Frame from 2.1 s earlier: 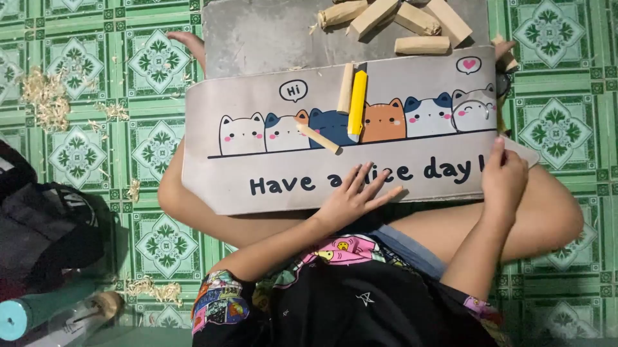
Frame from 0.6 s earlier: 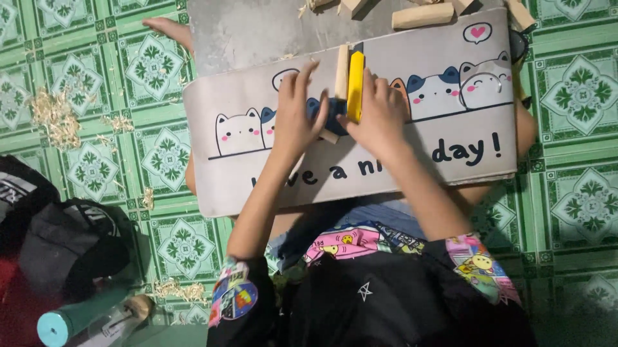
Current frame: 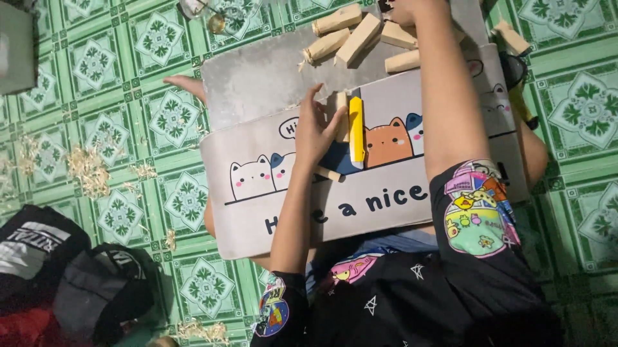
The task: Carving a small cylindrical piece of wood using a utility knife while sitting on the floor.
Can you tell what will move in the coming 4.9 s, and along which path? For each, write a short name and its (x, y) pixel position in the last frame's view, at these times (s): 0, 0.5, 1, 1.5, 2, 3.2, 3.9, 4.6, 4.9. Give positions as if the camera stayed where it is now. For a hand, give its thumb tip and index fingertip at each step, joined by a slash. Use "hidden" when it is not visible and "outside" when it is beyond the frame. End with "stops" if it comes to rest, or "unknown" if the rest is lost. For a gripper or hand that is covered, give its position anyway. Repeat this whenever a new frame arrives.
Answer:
yellow utility knife: (356, 128) (356, 128) (356, 128) (364, 109) (339, 104) (350, 109) (333, 131) (375, 95) (337, 129)
pale wooden stick with blunt end: (342, 116) (342, 116) (329, 107) (324, 113) (324, 113) (296, 115) (312, 106) (319, 112) (315, 111)
pale wooden stick with tapered end: (326, 173) (326, 173) (326, 173) (323, 171) (285, 150) (320, 140) (323, 133) (327, 127) (323, 135)
left hand: (347, 111)/(320, 85) (350, 111)/(325, 86) (339, 116)/(324, 85) (352, 176)/(334, 151) (315, 167)/(314, 151) (315, 121)/(324, 106) (295, 118)/(313, 99) (302, 117)/(325, 105) (298, 118)/(318, 103)

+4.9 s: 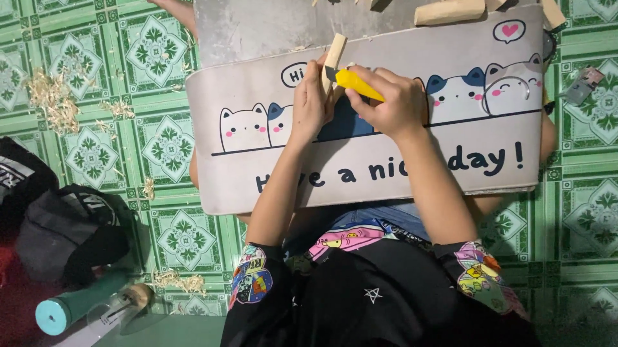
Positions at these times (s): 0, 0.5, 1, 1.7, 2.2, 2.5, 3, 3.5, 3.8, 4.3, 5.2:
yellow utility knife: (359, 85) (363, 82) (428, 44) (359, 87) (360, 85) (378, 71) (375, 68) (353, 86) (358, 81) (368, 76) (360, 89)
pale wooden stick with blunt end: (332, 62) (336, 62) (341, 70) (334, 64) (336, 62) (342, 70) (342, 65) (328, 66) (331, 63) (336, 68) (328, 74)
pale wooden stick with tapered end: (339, 91) (341, 90) (347, 83) (347, 74) (349, 79) (350, 83) (349, 80) (347, 81) (346, 81) (344, 82) (349, 72)
left hand: (313, 66)/(337, 52) (318, 63)/(343, 52) (323, 69)/(352, 65) (319, 63)/(342, 50) (321, 63)/(345, 49) (330, 80)/(351, 60) (327, 65)/(347, 51) (310, 63)/(339, 58) (314, 64)/(340, 55) (321, 68)/(346, 57) (312, 70)/(344, 62)
right hand: (348, 89)/(352, 69) (352, 87)/(357, 66) (413, 47)/(424, 23) (347, 93)/(353, 71) (350, 91)/(355, 68) (362, 78)/(368, 57) (364, 72)/(373, 49) (344, 89)/(349, 68) (347, 91)/(352, 69) (356, 80)/(360, 59) (349, 93)/(350, 71)

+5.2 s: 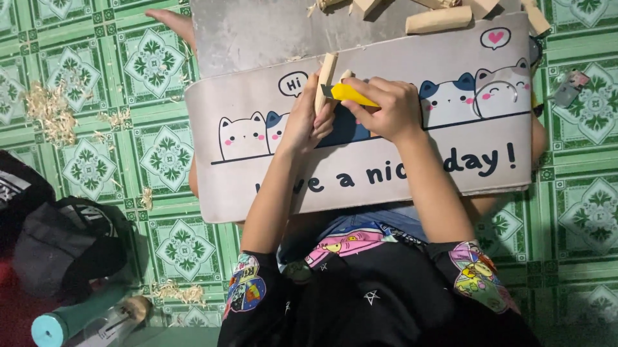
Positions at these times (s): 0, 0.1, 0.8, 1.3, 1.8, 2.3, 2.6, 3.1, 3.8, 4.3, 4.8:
yellow utility knife: (354, 95) (355, 94) (424, 46) (351, 94) (350, 101) (363, 87) (435, 50) (347, 109) (346, 104) (383, 61) (497, 300)
pale wooden stick with blunt end: (323, 82) (324, 82) (340, 97) (319, 84) (321, 85) (327, 87) (333, 93) (314, 87) (317, 80) (332, 92) (318, 87)
pale wooden stick with tapered end: (344, 80) (344, 80) (343, 79) (341, 79) (342, 84) (339, 91) (347, 86) (340, 88) (342, 83) (344, 86) (335, 90)
left hand: (308, 79)/(338, 70) (309, 79)/(338, 70) (329, 85)/(348, 96) (308, 77)/(331, 76) (307, 80)/(334, 69) (318, 79)/(340, 95) (325, 83)/(348, 96) (305, 80)/(333, 67) (304, 77)/(332, 69) (318, 80)/(335, 97) (309, 75)/(340, 71)
right hand: (344, 100)/(344, 79) (344, 100)/(345, 79) (409, 51)/(419, 36) (340, 104)/(341, 84) (338, 106)/(341, 87) (358, 86)/(362, 69) (433, 50)/(429, 32) (336, 116)/(335, 97) (333, 112)/(338, 90) (369, 71)/(377, 52) (468, 218)/(363, 235)

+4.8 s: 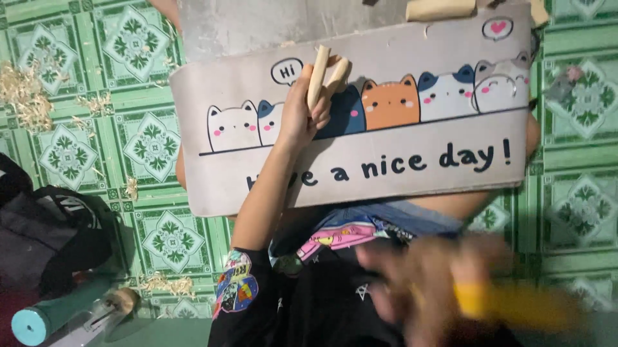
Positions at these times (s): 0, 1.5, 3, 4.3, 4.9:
yellow utility knife: (497, 304) (349, 102) (438, 36) (355, 102) (425, 56)
pale wooden stick with blunt end: (317, 76) (325, 76) (351, 102) (232, 14) (371, 11)
pale wooden stick with tapered end: (335, 80) (339, 79) (335, 83) (221, 10) (375, 23)
left hand: (308, 63)/(341, 59) (314, 70)/(334, 104) (331, 83)/(346, 103) (248, 17)/(213, 11) (369, 33)/outside
right hand: (470, 219)/(362, 233) (340, 109)/(342, 85) (441, 51)/(422, 35) (345, 108)/(347, 89) (418, 59)/(419, 40)

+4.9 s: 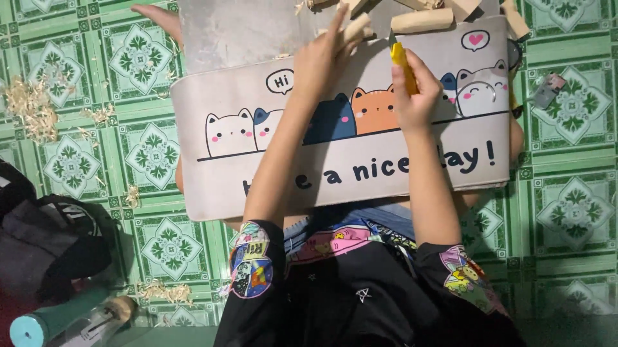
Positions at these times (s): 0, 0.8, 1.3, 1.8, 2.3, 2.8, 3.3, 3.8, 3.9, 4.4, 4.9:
yellow utility knife: (403, 67) (344, 104) (403, 58) (348, 107) (345, 101) (364, 81) (341, 107) (341, 105) (342, 101) (426, 43) (346, 100)
pale wooden stick with blunt end: (353, 28) (323, 80) (344, 102) (320, 86) (317, 83) (323, 93) (317, 87) (314, 89) (315, 84) (341, 110) (318, 86)
pale wooden stick with tapered end: (356, 39) (347, 27) stops
left hand: (353, 47)/(345, 12) (306, 75)/(333, 66) (334, 91)/(334, 123) (307, 71)/(319, 116) (304, 68)/(317, 114) (319, 81)/(329, 114) (305, 77)/(323, 105) (299, 68)/(321, 115) (302, 70)/(321, 114) (333, 110)/(338, 113) (305, 77)/(332, 78)
right hand: (396, 70)/(397, 53) (335, 109)/(338, 91) (391, 59)/(399, 41) (336, 111)/(337, 95) (335, 107)/(337, 90) (361, 84)/(365, 68) (330, 110)/(332, 93) (330, 107)/(334, 90) (330, 108)/(335, 90) (405, 50)/(410, 45) (336, 104)/(338, 89)

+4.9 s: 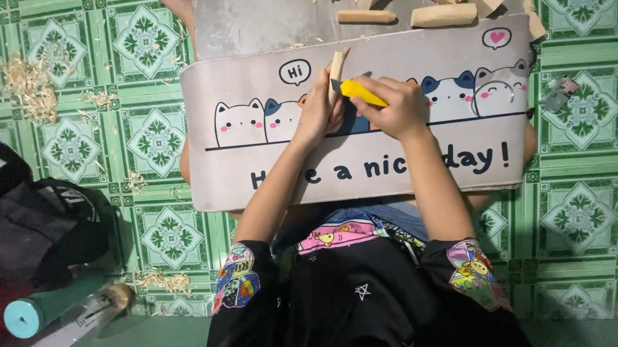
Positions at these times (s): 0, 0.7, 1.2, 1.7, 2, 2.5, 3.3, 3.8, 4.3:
yellow utility knife: (363, 93) (401, 58) (377, 85) (373, 82) (372, 80) (398, 65) (376, 84) (378, 78) (400, 69)
pale wooden stick with blunt end: (335, 78) (346, 92) (337, 81) (341, 79) (340, 79) (339, 85) (344, 78) (343, 80) (328, 76)
left hand: (323, 68)/(350, 70) (337, 86)/(339, 101) (332, 71)/(355, 64) (333, 72)/(352, 53) (332, 72)/(349, 53) (332, 76)/(349, 60) (336, 72)/(355, 61) (340, 74)/(357, 64) (323, 67)/(352, 63)
right hand: (353, 97)/(355, 82) (384, 70)/(395, 57) (369, 89)/(374, 68) (361, 89)/(365, 71) (361, 83)/(368, 64) (394, 63)/(400, 43) (365, 87)/(371, 69) (380, 71)/(385, 58) (391, 75)/(390, 56)

